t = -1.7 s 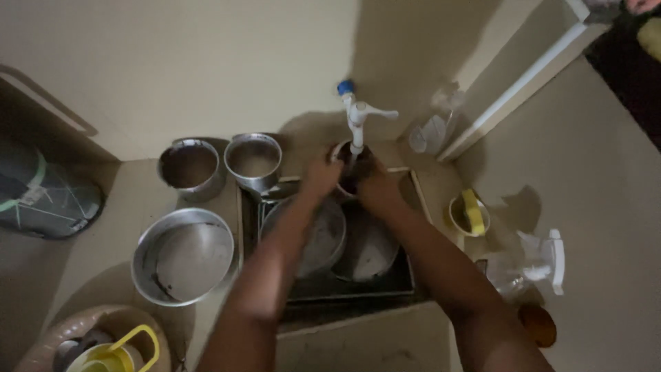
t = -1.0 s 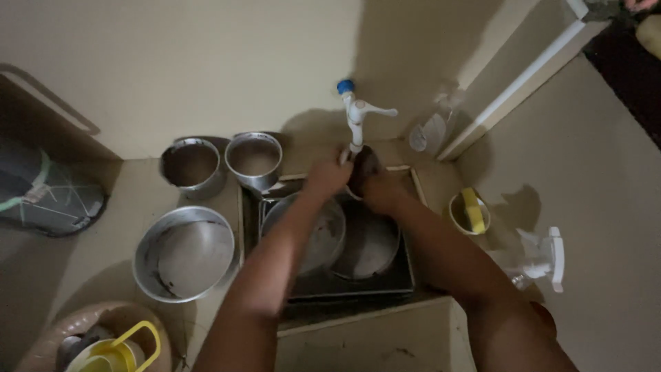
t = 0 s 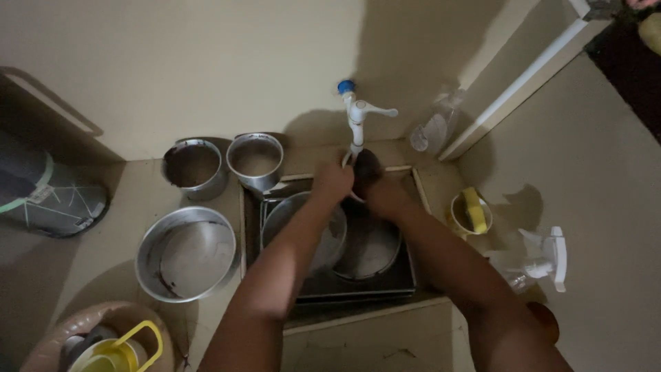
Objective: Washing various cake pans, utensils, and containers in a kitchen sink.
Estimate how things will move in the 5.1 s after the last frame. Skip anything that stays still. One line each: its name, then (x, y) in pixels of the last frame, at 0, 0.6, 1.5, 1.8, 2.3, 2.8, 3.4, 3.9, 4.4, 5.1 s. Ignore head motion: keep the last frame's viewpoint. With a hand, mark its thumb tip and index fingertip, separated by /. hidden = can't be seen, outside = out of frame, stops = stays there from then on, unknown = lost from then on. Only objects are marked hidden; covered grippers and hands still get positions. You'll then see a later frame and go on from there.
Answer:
small round metal cake pan: (362, 174) (362, 192) (345, 179) (365, 177) (353, 168) (355, 171) (367, 182) (367, 187) (174, 240) (188, 257)
round grey metal cake pan: (304, 234) (304, 234) (304, 234) (304, 234) (304, 234) (304, 234) (304, 234) (304, 234) (301, 233) (350, 210)
left hand: (347, 170)/(340, 165) (341, 162)/(346, 172) (326, 172)/(336, 166) (345, 165)/(346, 169) (357, 197)/(354, 197) (350, 206)/(347, 206) (350, 203)/(350, 203) (368, 207)/(370, 197) (195, 259)/(199, 251) (341, 227)/(320, 202)
right hand: (349, 211)/(357, 201) (367, 172)/(366, 170) (368, 162)/(360, 157) (380, 161)/(354, 167) (369, 172)/(377, 158) (371, 169)/(379, 164) (381, 175)/(385, 163) (380, 186)/(393, 178) (332, 215)/(334, 202) (378, 211)/(385, 183)

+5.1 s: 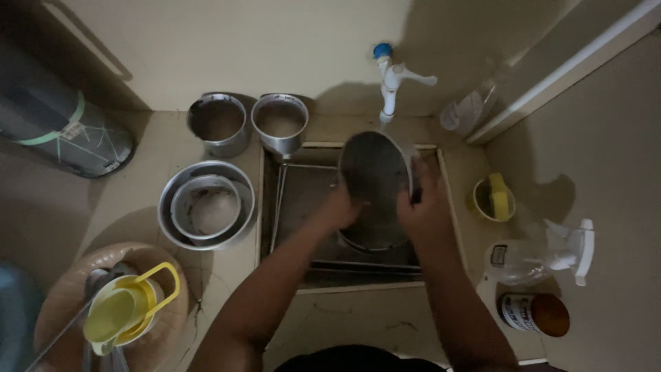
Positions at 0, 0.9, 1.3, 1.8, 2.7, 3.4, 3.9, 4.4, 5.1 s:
small round metal cake pan: (206, 208) (206, 208) (206, 208) (206, 208) (206, 208) (184, 188) (194, 184) (219, 187) (222, 183)
wide shiny round cake pan: (206, 205) (206, 205) (206, 205) (206, 205) (206, 205) (177, 185) (187, 178) (214, 181) (219, 176)
round grey metal cake pan: (376, 184) (335, 162) (359, 163) (395, 152) (361, 201) (280, 204) (239, 194) stops
round metal cake pan with pale base: (374, 225) (374, 225) (374, 225) (374, 225) (374, 225) (374, 225) (374, 225) (375, 192) (414, 156)
left hand: (360, 200)/(342, 171) (302, 162)/(299, 138) (312, 158)/(327, 156) (351, 142)/(365, 143) (275, 202)/(272, 183) (219, 209)/(218, 200) (219, 211)/(218, 207) (236, 215)/(237, 214) (376, 186)/(361, 168)
right hand: (404, 188)/(416, 160) (361, 174)/(359, 168) (392, 174)/(396, 151) (434, 152)/(427, 147) (383, 207)/(390, 174) (313, 237)/(298, 237) (326, 205)/(322, 183) (406, 187)/(406, 173) (433, 178)/(435, 150)

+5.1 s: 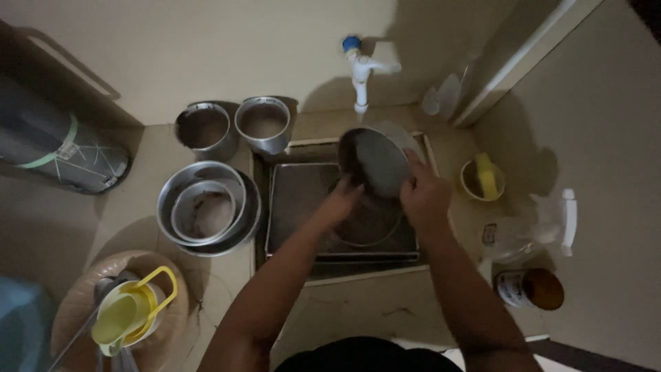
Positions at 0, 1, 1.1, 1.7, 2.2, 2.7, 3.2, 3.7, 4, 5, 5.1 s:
round metal cake pan with pale base: (380, 161) (387, 116) (382, 123) (376, 122) (375, 115) (368, 139) (367, 139) (381, 116) (373, 131) (370, 121) (373, 118)
left hand: (361, 190)/(347, 173) (364, 161)/(360, 159) (357, 163)/(352, 157) (362, 164)/(358, 162) (351, 163)/(347, 163) (342, 160)/(331, 157) (349, 156)/(339, 148) (366, 161)/(371, 165) (352, 160)/(339, 151) (350, 151)/(344, 151) (357, 151)/(357, 152)
right hand: (412, 178)/(410, 150) (387, 150)/(428, 116) (392, 152)/(423, 117) (379, 161)/(407, 121) (371, 158)/(398, 115) (382, 155)/(404, 122) (382, 164)/(398, 124) (368, 165)/(405, 115) (385, 161)/(406, 118) (375, 157)/(410, 118) (375, 160)/(404, 117)

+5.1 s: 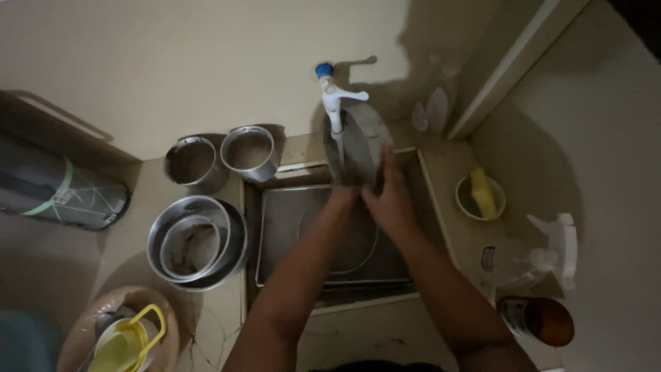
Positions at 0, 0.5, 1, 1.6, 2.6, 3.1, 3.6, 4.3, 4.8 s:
small round metal cake pan: (189, 246) (189, 246) (189, 246) (189, 246) (189, 246) (189, 246) (189, 246) (189, 246) (178, 257)
wide shiny round cake pan: (189, 239) (189, 239) (189, 239) (189, 239) (189, 239) (189, 239) (189, 239) (189, 239) (178, 247)
round metal cake pan with pale base: (357, 147) (349, 168) (352, 169) (354, 172) (354, 153) (360, 190) (336, 196) (324, 234) (269, 237)
left hand: (353, 171)/(355, 172) (339, 181)/(327, 172) (340, 180)/(331, 174) (342, 181)/(331, 177) (352, 181)/(351, 176) (328, 185)/(326, 179) (311, 202)/(302, 181) (313, 243)/(314, 233) (223, 284)/(200, 258)
right hand: (363, 188)/(389, 144) (360, 190)/(389, 146) (365, 192)/(388, 148) (371, 197)/(391, 153) (359, 194)/(392, 150) (391, 188)/(403, 168) (367, 187)/(361, 186) (368, 224)/(363, 208) (324, 221)/(331, 189)

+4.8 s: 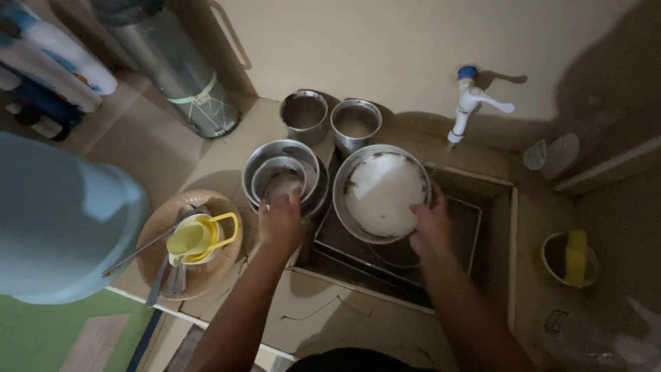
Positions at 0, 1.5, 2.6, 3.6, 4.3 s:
small round metal cake pan: (279, 181) (294, 182) (283, 176) stops
round metal cake pan with pale base: (382, 193) (307, 165) stops
round dull aluminum cake pan: (398, 243) (398, 243) (429, 217) (470, 186) (476, 164)
left hand: (306, 220)/(297, 189) (306, 222)/(307, 212) (369, 247)/(371, 231) (434, 187)/(427, 166) (440, 184)/(431, 164)
right hand: (414, 208)/(430, 183) (441, 204)/(438, 198) (454, 219)/(446, 199) (500, 197)/(534, 184) (478, 192)/(535, 175)

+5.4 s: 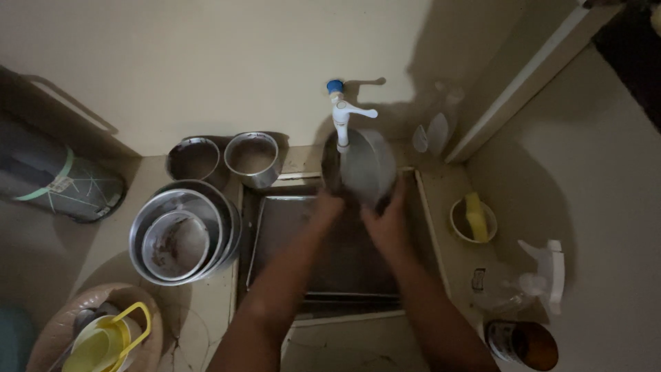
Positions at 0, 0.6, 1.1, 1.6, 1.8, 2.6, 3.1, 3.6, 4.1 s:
round dull aluminum cake pan: (358, 168) (358, 172) (360, 178) (361, 187) (362, 163) (354, 188) (357, 185) (360, 180) (341, 191)
left hand: (347, 195)/(340, 181) (343, 193)/(329, 181) (342, 192)/(326, 187) (339, 191)/(327, 184) (352, 197)/(345, 190) (337, 194)/(333, 191) (339, 198)/(336, 194) (345, 195)/(348, 193) (319, 175)/(317, 159)
right hand: (369, 204)/(406, 172) (365, 203)/(402, 172) (367, 205)/(402, 170) (376, 205)/(404, 170) (367, 202)/(406, 164) (371, 210)/(394, 174) (372, 216)/(399, 176) (378, 209)/(399, 171) (362, 202)/(356, 201)

